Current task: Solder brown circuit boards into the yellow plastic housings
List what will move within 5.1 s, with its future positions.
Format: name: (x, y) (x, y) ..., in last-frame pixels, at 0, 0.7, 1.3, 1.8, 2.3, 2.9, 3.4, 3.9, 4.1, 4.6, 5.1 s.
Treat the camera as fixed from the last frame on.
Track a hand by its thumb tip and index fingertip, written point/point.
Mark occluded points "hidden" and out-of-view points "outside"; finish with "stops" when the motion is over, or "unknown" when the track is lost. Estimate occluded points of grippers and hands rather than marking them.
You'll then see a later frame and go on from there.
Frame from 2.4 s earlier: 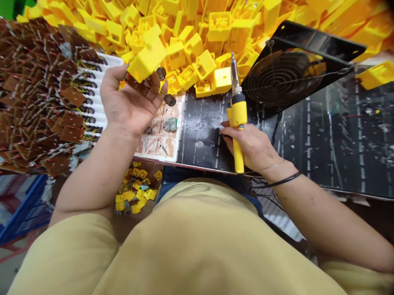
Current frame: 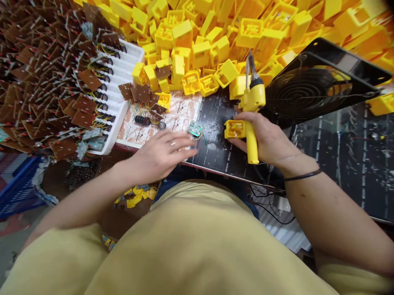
yellow soldering gun: (253, 99) (266, 122) (264, 148) (262, 172) (258, 172) (256, 172) (273, 171) (275, 164) (276, 162) (284, 160) (283, 152)
yellow plastic housing: (235, 129) (225, 145) (219, 145) (219, 145) (221, 145) (223, 144) (221, 146) (221, 145) (220, 145) (217, 140) (227, 146)
small green-backed circuit board: (195, 129) hidden hidden hidden hidden hidden hidden (205, 139) hidden hidden hidden
left hand: (180, 158)/(192, 158) (205, 135)/(203, 137) (204, 144)/(202, 145) (204, 144)/(201, 148) (206, 144)/(202, 147) (207, 143)/(202, 146) (206, 143)/(201, 147) (201, 143)/(208, 137) (204, 147)/(208, 142) (206, 143)/(204, 145) (213, 147)/(212, 149)
right hand: (230, 139)/(233, 120) (227, 159)/(236, 140) unknown

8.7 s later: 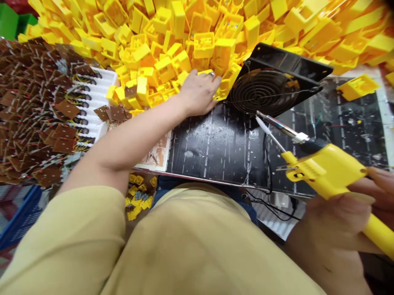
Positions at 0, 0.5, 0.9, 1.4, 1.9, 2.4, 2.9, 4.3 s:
yellow soldering gun: (275, 159) (278, 147) (235, 137) (240, 142) (219, 140) (238, 137) (202, 134) (262, 159)
yellow plastic housing: hidden (186, 138) (194, 147) (200, 162) (201, 160) stops
yellow plastic housing: hidden (212, 153) (214, 155) (219, 162) (214, 163) (217, 161) hidden (219, 162)
bunch of wired brown circuit boards: (112, 114) (112, 114) (112, 114) (112, 114) (112, 114) (117, 92) (122, 126) (122, 126)
left hand: (213, 103)/(218, 86) (179, 165)/(192, 148) (190, 155)/(196, 138) (169, 162)/(183, 142) (183, 165)/(184, 144) (109, 90)/(112, 81) unknown

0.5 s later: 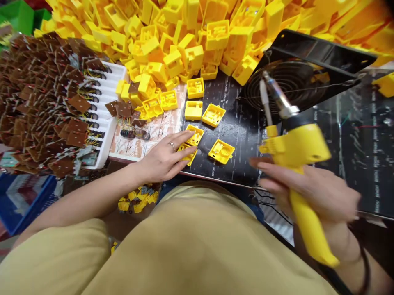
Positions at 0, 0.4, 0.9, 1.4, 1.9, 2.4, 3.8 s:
yellow soldering gun: (299, 147) (248, 135) (254, 140) (230, 138) (252, 135) (212, 130) (279, 160)
yellow plastic housing: (195, 134) (202, 144) (209, 160) (210, 158) stops
yellow plastic housing: (222, 152) (224, 153) (229, 161) (224, 162) (227, 160) hidden (229, 160)
bunch of wired brown circuit boards: (122, 111) (122, 111) (122, 111) (122, 111) (126, 85) (131, 121) (131, 121)
left hand: (187, 162)/(200, 145) (198, 152)/(205, 135) (177, 158)/(191, 139) (190, 162)/(192, 141) (118, 83)/(122, 74) unknown
right hand: (247, 173)/(245, 164) (222, 161)/(223, 148) (222, 174)/(226, 154) (213, 167)/(209, 152) (225, 163)/(224, 149) (195, 166)/(195, 152) (291, 180)/(300, 144)

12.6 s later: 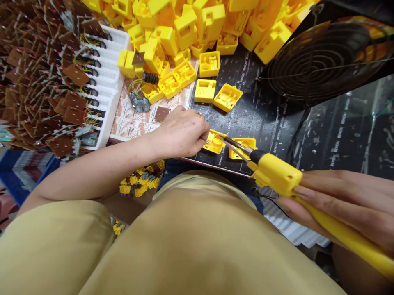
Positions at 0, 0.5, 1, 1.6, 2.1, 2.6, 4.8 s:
yellow soldering gun: (277, 175) (272, 169) (268, 166) (258, 164) (283, 152) (319, 133) (251, 152)
yellow plastic housing: (214, 142) (212, 142) (214, 140) (216, 138) (217, 138) (218, 138) (217, 156)
yellow plastic housing: (242, 149) (242, 149) (242, 149) (242, 149) (242, 149) (242, 149) (210, 125)
green-backed brown circuit board: (162, 114) (160, 115) (161, 115) (160, 114) (161, 114) (162, 114) (188, 146)
left hand: (198, 137)/(195, 143) (197, 137)/(195, 143) (202, 132)/(200, 136) (206, 129)/(204, 133) (206, 129)/(204, 133) (205, 130)/(204, 131) (194, 126)/(194, 129)
right hand: (271, 195)/(279, 196) (271, 185)/(276, 174) (273, 188)/(278, 165) (267, 184)/(268, 176) unknown

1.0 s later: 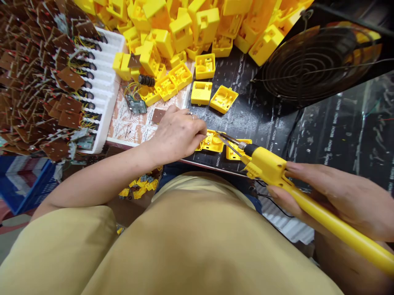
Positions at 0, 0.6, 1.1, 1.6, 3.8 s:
yellow soldering gun: (266, 167) (256, 165) (280, 152) (315, 135) (249, 153)
yellow plastic housing: (212, 141) (215, 139) (215, 139) (217, 139) (215, 157)
yellow plastic housing: (238, 150) (238, 150) (238, 150) (238, 150) (208, 127)
green-backed brown circuit board: (159, 116) (159, 116) (160, 116) (160, 116) (187, 147)
left hand: (201, 133)/(198, 137) (204, 130)/(202, 134) (205, 130)/(203, 134) (203, 131)/(203, 132) (193, 127)/(192, 130)
right hand: (272, 189)/(276, 166) (265, 184)/(266, 177) unknown

